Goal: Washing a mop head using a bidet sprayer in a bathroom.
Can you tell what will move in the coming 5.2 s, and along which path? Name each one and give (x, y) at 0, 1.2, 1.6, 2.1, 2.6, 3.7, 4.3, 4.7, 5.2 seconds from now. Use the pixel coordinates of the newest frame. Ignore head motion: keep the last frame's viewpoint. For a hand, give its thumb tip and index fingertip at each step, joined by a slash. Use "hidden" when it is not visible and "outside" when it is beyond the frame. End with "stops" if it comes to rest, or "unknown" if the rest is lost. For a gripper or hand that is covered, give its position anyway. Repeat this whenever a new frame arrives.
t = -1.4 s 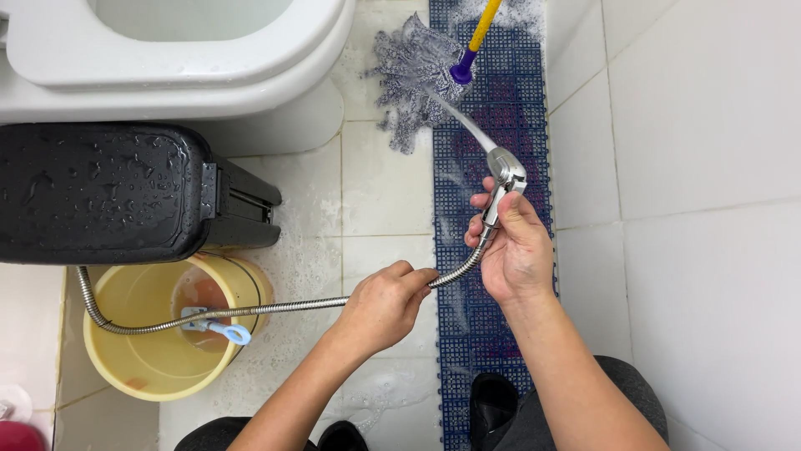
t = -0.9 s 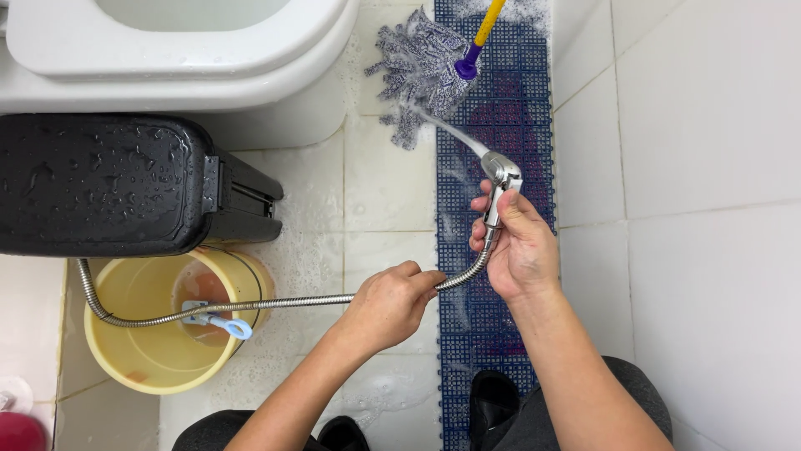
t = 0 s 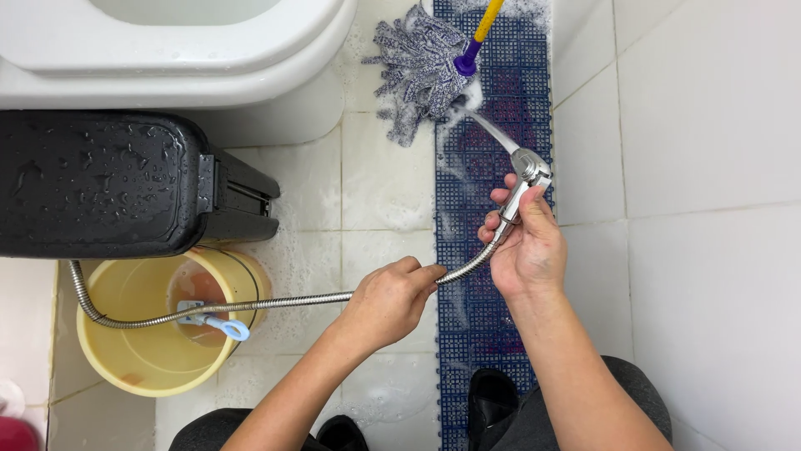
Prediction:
chrome bidet sprayer with metal hose: (526, 179) (537, 182) (536, 181) (502, 181) (495, 186) (501, 183) (491, 186) (477, 184) (513, 177)
left hand: (434, 288)/(443, 272) (436, 287)/(444, 272) (437, 286)/(445, 272) (432, 287)/(443, 274) (421, 282)/(442, 271) (417, 282)/(440, 270) stops
right hand: (541, 187)/(514, 180) (548, 193)/(523, 179) (546, 193)/(522, 178) (521, 190)/(491, 185) (504, 196)/(483, 190) (508, 192)/(487, 185) (504, 193)/(478, 189) (488, 207)/(463, 191) (511, 207)/(490, 182)

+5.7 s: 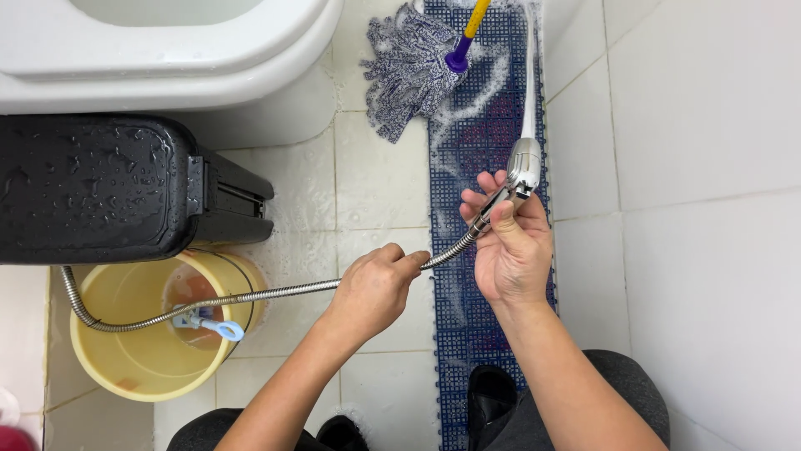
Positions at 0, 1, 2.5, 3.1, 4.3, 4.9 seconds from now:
chrome bidet sprayer with metal hose: (521, 175) (519, 175) (508, 172) (495, 172) (511, 174) (507, 177)
right hand: (504, 202)/(504, 178) (504, 201)/(501, 178) (501, 195)/(492, 179) (496, 195)/(480, 180) (509, 189)/(496, 180) (503, 194)/(490, 181)

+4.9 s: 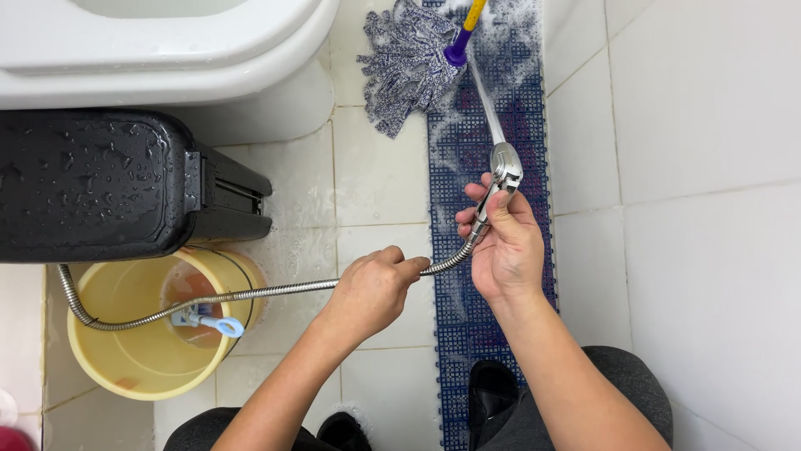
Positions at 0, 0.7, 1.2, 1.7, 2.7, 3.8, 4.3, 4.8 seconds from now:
chrome bidet sprayer with metal hose: (504, 175) (545, 173) (526, 179) (524, 175) (501, 185) (467, 206) (480, 190) (467, 197)
left hand: (405, 277)/(424, 263) (412, 267)/(423, 251) (407, 271)/(421, 258) (405, 273)/(423, 263) (407, 265)/(414, 245) (406, 274)/(409, 261) stops
right hand: (500, 193)/(487, 180) (555, 186)/(524, 159) (512, 202)/(525, 146) (506, 197)/(527, 145) (501, 220)/(500, 148) (462, 250)/(470, 162) (468, 237)/(480, 151) (463, 242)/(469, 155)

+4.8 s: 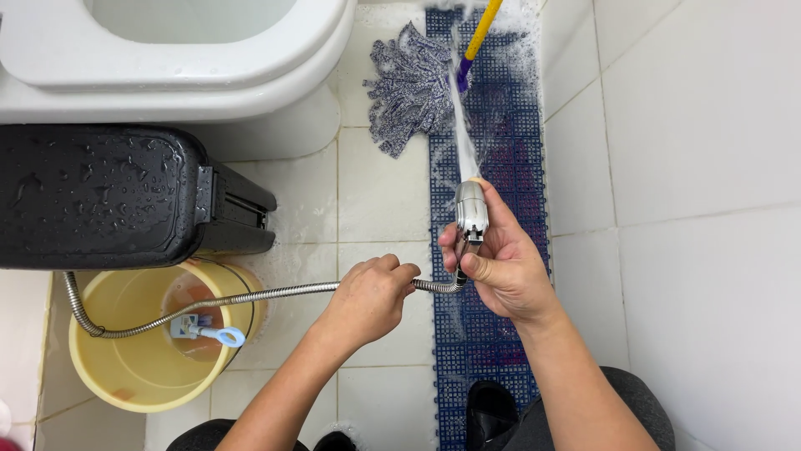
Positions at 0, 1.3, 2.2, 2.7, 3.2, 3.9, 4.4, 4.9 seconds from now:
chrome bidet sprayer with metal hose: (471, 215) (518, 194) (505, 201) (510, 200) (508, 198) (487, 211) (482, 198) (479, 191)
right hand: (466, 256)/(473, 176) (501, 215)/(528, 165) (488, 240)/(510, 164) (487, 244)/(523, 163) (485, 240)/(522, 164) (472, 255)/(499, 169) (480, 222)/(487, 175) (479, 218)/(482, 173)

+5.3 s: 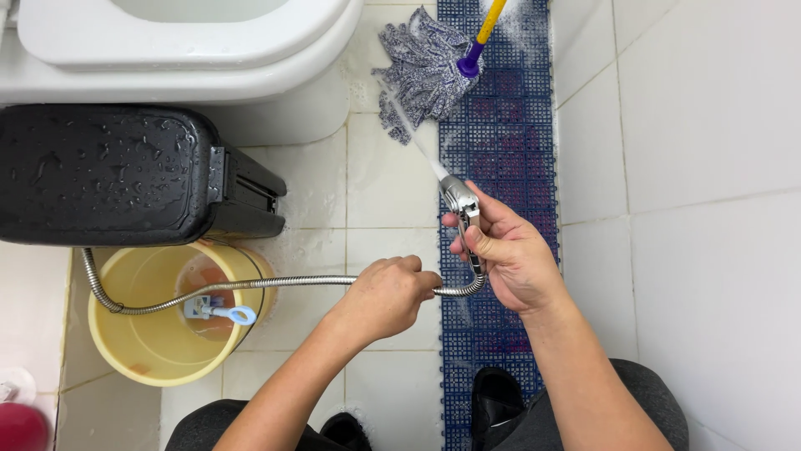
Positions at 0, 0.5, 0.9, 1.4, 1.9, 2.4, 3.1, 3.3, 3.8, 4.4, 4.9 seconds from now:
chrome bidet sprayer with metal hose: (462, 205) (481, 191) (499, 188) (510, 183) (517, 185) (524, 185) (506, 194) (517, 187) (497, 192) (496, 197) (485, 200)
left hand: (424, 291)/(430, 287) (417, 283)/(427, 279) (416, 283)/(429, 277) (418, 281)/(430, 273) (417, 276)/(430, 267) (417, 278)/(430, 268) (419, 282)/(431, 273) (416, 280)/(430, 274) (417, 280)/(429, 272) (419, 282)/(431, 273) (419, 284)/(430, 279)
right hand: (470, 227)/(466, 180) (491, 221)/(480, 168) (518, 220)/(493, 176) (523, 213)/(499, 175) (537, 215)/(510, 172) (538, 216)/(519, 180) (523, 225)/(505, 188) (523, 220)/(513, 188) (508, 220)/(498, 185) (505, 236)/(490, 183) (499, 234)/(477, 188)

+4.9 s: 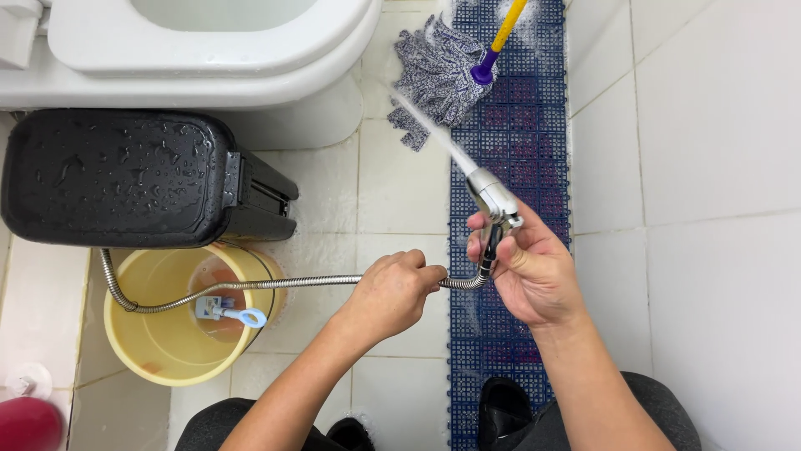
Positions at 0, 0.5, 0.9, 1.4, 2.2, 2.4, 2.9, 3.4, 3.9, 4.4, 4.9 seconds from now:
chrome bidet sprayer with metal hose: (496, 204) (496, 203) (506, 195) (530, 187) (504, 195) (528, 190) (519, 189) (536, 186) (533, 188) (549, 188) (550, 189)
right hand: (509, 238)/(488, 192) (514, 235)/(491, 192) (516, 229)/(500, 187) (522, 219)/(523, 181) (509, 224)/(506, 182) (518, 224)/(520, 181) (511, 219)/(512, 179) (528, 214)/(532, 180) (526, 221)/(532, 179) (534, 217)/(543, 179) (537, 217)/(550, 179)

